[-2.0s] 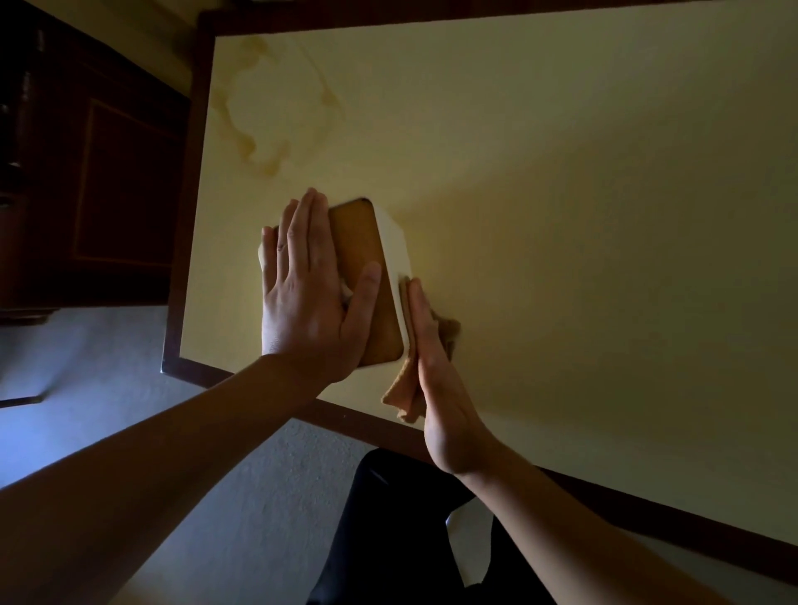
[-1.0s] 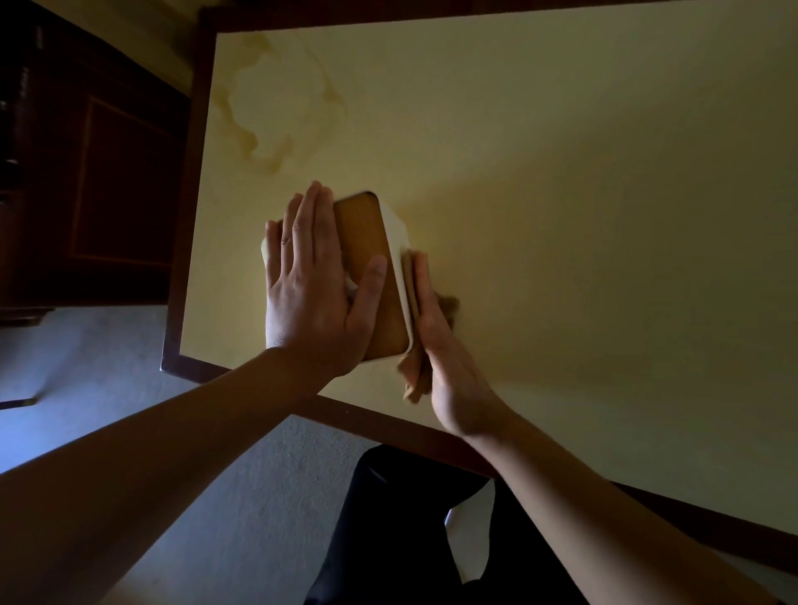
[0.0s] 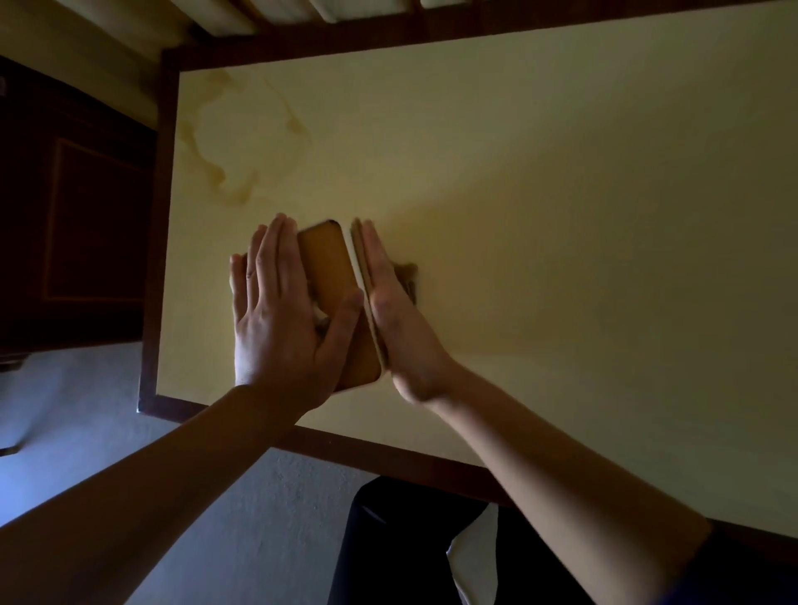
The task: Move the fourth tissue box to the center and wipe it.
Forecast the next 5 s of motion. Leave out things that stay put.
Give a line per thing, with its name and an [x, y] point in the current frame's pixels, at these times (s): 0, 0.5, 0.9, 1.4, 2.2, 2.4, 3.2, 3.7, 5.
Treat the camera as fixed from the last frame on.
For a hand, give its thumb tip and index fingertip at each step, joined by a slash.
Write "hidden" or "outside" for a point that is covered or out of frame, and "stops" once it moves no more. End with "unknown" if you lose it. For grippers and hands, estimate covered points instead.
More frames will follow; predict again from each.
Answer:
white tissue box with wooden lid: [314, 312] [307, 305] [317, 306] [323, 315] [323, 319] stops
brown cleaning cloth: [389, 289] [376, 252] [413, 315] [408, 303] [410, 305] [385, 225] [409, 306] [411, 318] [418, 347]
left hand: [355, 283]/[286, 220] [328, 257]/[236, 305] [352, 296]/[278, 246] [365, 335]/[317, 247] [366, 338]/[319, 251] [366, 339]/[321, 252] [364, 338]/[317, 250] [366, 340]/[319, 250] [369, 346]/[326, 254]
right hand: [357, 274]/[361, 225] [359, 215]/[348, 198] [403, 293]/[379, 256] [393, 278]/[390, 239] [397, 293]/[390, 247] [371, 210]/[364, 185] [390, 291]/[390, 243] [399, 328]/[398, 273] [400, 329]/[403, 277]

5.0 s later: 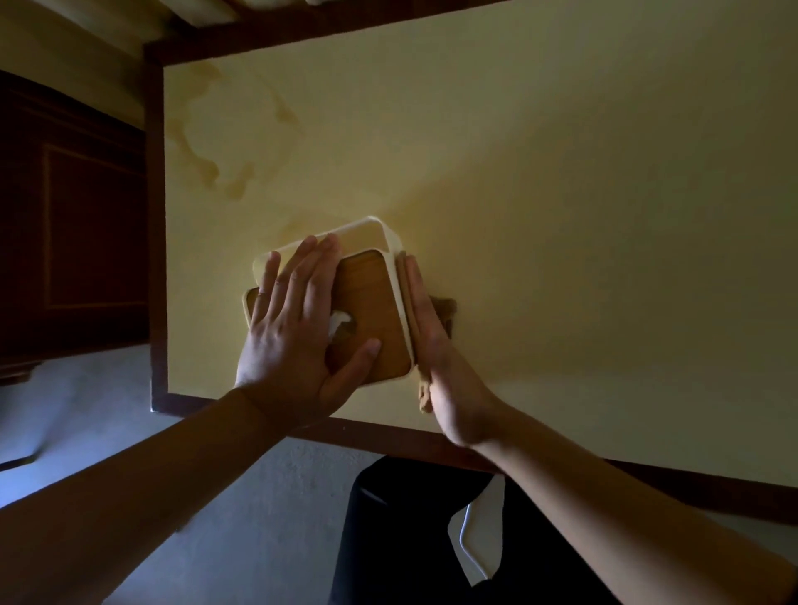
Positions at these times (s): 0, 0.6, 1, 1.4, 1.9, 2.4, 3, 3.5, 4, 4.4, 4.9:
white tissue box with wooden lid: [335, 307] [332, 303] [334, 304] [332, 308] [325, 311] [323, 348] [277, 325] [196, 352] [135, 372] [139, 375] [170, 368]
brown cleaning cloth: [425, 329] [413, 292] [416, 332] [437, 312] [546, 268] [570, 264] [570, 264] [570, 264] [570, 264] [559, 258] [288, 326]
left hand: [377, 330]/[328, 241] [374, 321]/[324, 238] [374, 324]/[324, 237] [373, 327]/[325, 238] [377, 334]/[324, 238] [304, 413]/[368, 294] [297, 334]/[255, 232] [201, 353]/[168, 252] [89, 374]/[95, 284] [136, 357]/[140, 274] [185, 352]/[163, 270]
right hand: [408, 310]/[405, 260] [394, 298]/[395, 240] [409, 366]/[419, 292] [450, 312]/[417, 272] [549, 353]/[530, 320] [408, 294]/[417, 278] [353, 369]/[351, 277] [201, 413]/[217, 311] [205, 392]/[220, 287] [516, 328]/[532, 299] [263, 343]/[259, 332]

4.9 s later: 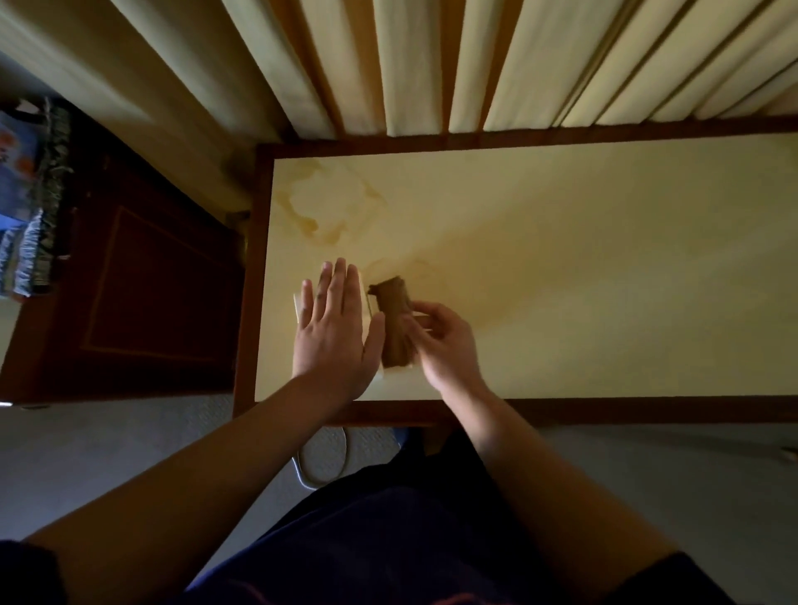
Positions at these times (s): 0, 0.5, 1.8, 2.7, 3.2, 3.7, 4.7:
brown cleaning cloth: [394, 322] [375, 346] [359, 310] [353, 301] [377, 363] [352, 291] [359, 315]
left hand: [378, 312]/[349, 266] [368, 308]/[351, 267] [367, 302]/[351, 272] stops
right hand: [403, 319]/[404, 309] [385, 348]/[378, 304] [372, 305]/[366, 271] [366, 299]/[367, 268] [381, 358]/[383, 327] [366, 287]/[358, 259] [369, 306]/[365, 279]

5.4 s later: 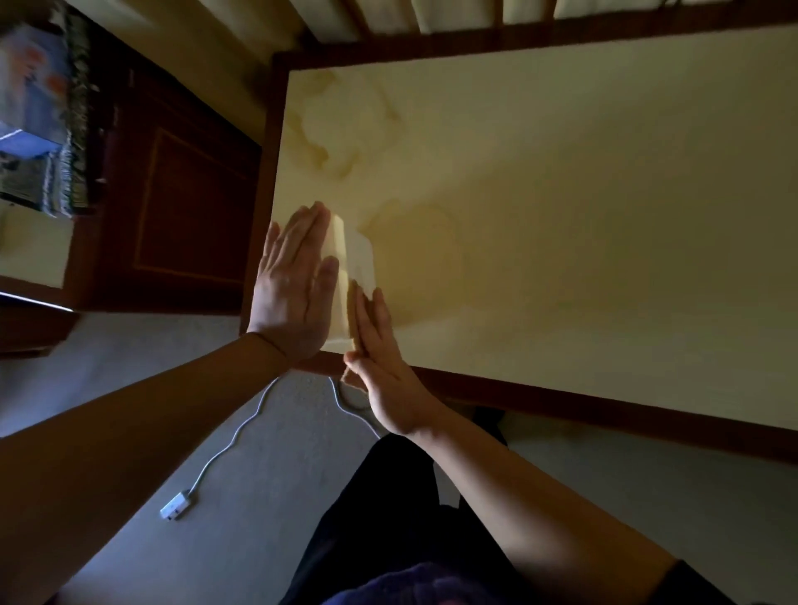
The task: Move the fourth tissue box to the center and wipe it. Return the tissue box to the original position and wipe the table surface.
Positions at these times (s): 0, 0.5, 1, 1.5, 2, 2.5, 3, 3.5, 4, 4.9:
white tissue box with wooden lid: [328, 283] [318, 285] [311, 280] [278, 290] [326, 282] [458, 191] [543, 159] [542, 148] stops
brown cleaning cloth: [357, 331] [378, 325] [512, 282] [512, 286] [512, 286] [512, 286] [512, 286] [502, 280] [449, 308] [312, 253]
left hand: [328, 252]/[321, 209] [328, 254]/[319, 210] [324, 255]/[318, 209] [235, 258]/[249, 231] [291, 266]/[319, 286] [388, 156]/[402, 167] [488, 106]/[481, 124] [347, 271]/[352, 250] [267, 285]/[254, 253] [270, 276]/[247, 247]
right hand: [347, 346]/[354, 283] [371, 326]/[358, 290] [505, 335]/[492, 293] [256, 292]/[274, 215] [289, 279]/[342, 201] [509, 188]/[554, 139] [603, 169]/[641, 122] [519, 301]/[500, 258] [426, 328]/[429, 282] [291, 273]/[287, 232]

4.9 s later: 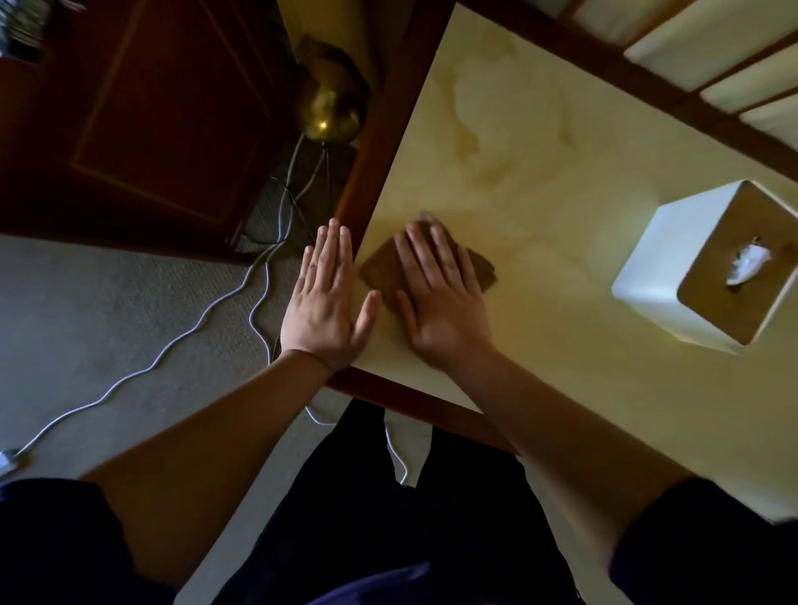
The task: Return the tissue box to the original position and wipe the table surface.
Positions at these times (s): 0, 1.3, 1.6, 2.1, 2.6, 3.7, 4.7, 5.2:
brown cleaning cloth: [424, 266] [460, 80] [504, 51] [526, 212] [491, 203] [523, 273] [500, 357] [515, 361]
left hand: [374, 285]/[337, 229] [412, 228]/[379, 161] [411, 231]/[382, 164] [413, 229]/[382, 163] [411, 229]/[382, 162] [412, 229]/[387, 163] [412, 230]/[383, 165] [509, 321]/[506, 280]
right hand: [398, 286]/[406, 232] [429, 88]/[449, 35] [474, 45]/outside [494, 221]/[524, 178] [463, 213]/[488, 166] [496, 281]/[525, 240] [470, 361]/[509, 321] [748, 284]/[758, 246]

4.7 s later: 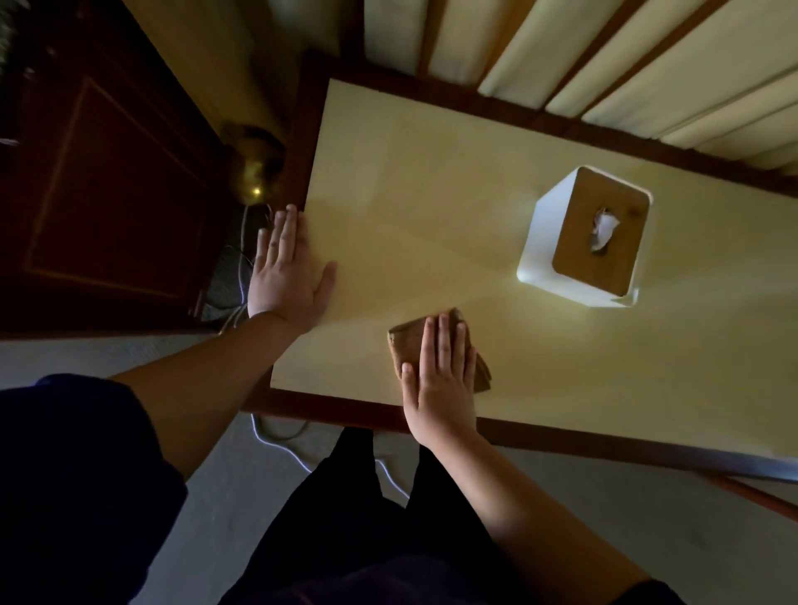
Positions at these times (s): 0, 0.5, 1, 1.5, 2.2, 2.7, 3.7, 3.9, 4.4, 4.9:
white tissue box with wooden lid: [590, 237] [590, 237] [596, 261] [614, 286] [619, 288] [617, 288] [537, 221] [458, 163] [361, 105] [357, 102]
left hand: [330, 261]/[295, 213] [421, 318]/[413, 285] [574, 281]/[543, 252] [629, 281]/[619, 260] [611, 276]/[614, 270] [625, 274]/[603, 274] [535, 268]/[482, 170] [449, 214]/[389, 110] [349, 151]/[274, 39] [338, 334]/[319, 272]
right hand: [409, 363]/[435, 321] [593, 245]/[594, 214] [644, 231]/[644, 222] [660, 270]/[680, 225] [670, 266]/[646, 261] [664, 270]/[657, 244] [597, 246]/[585, 127] [511, 187]/[492, 59] [383, 109]/outside [426, 372]/[424, 330]

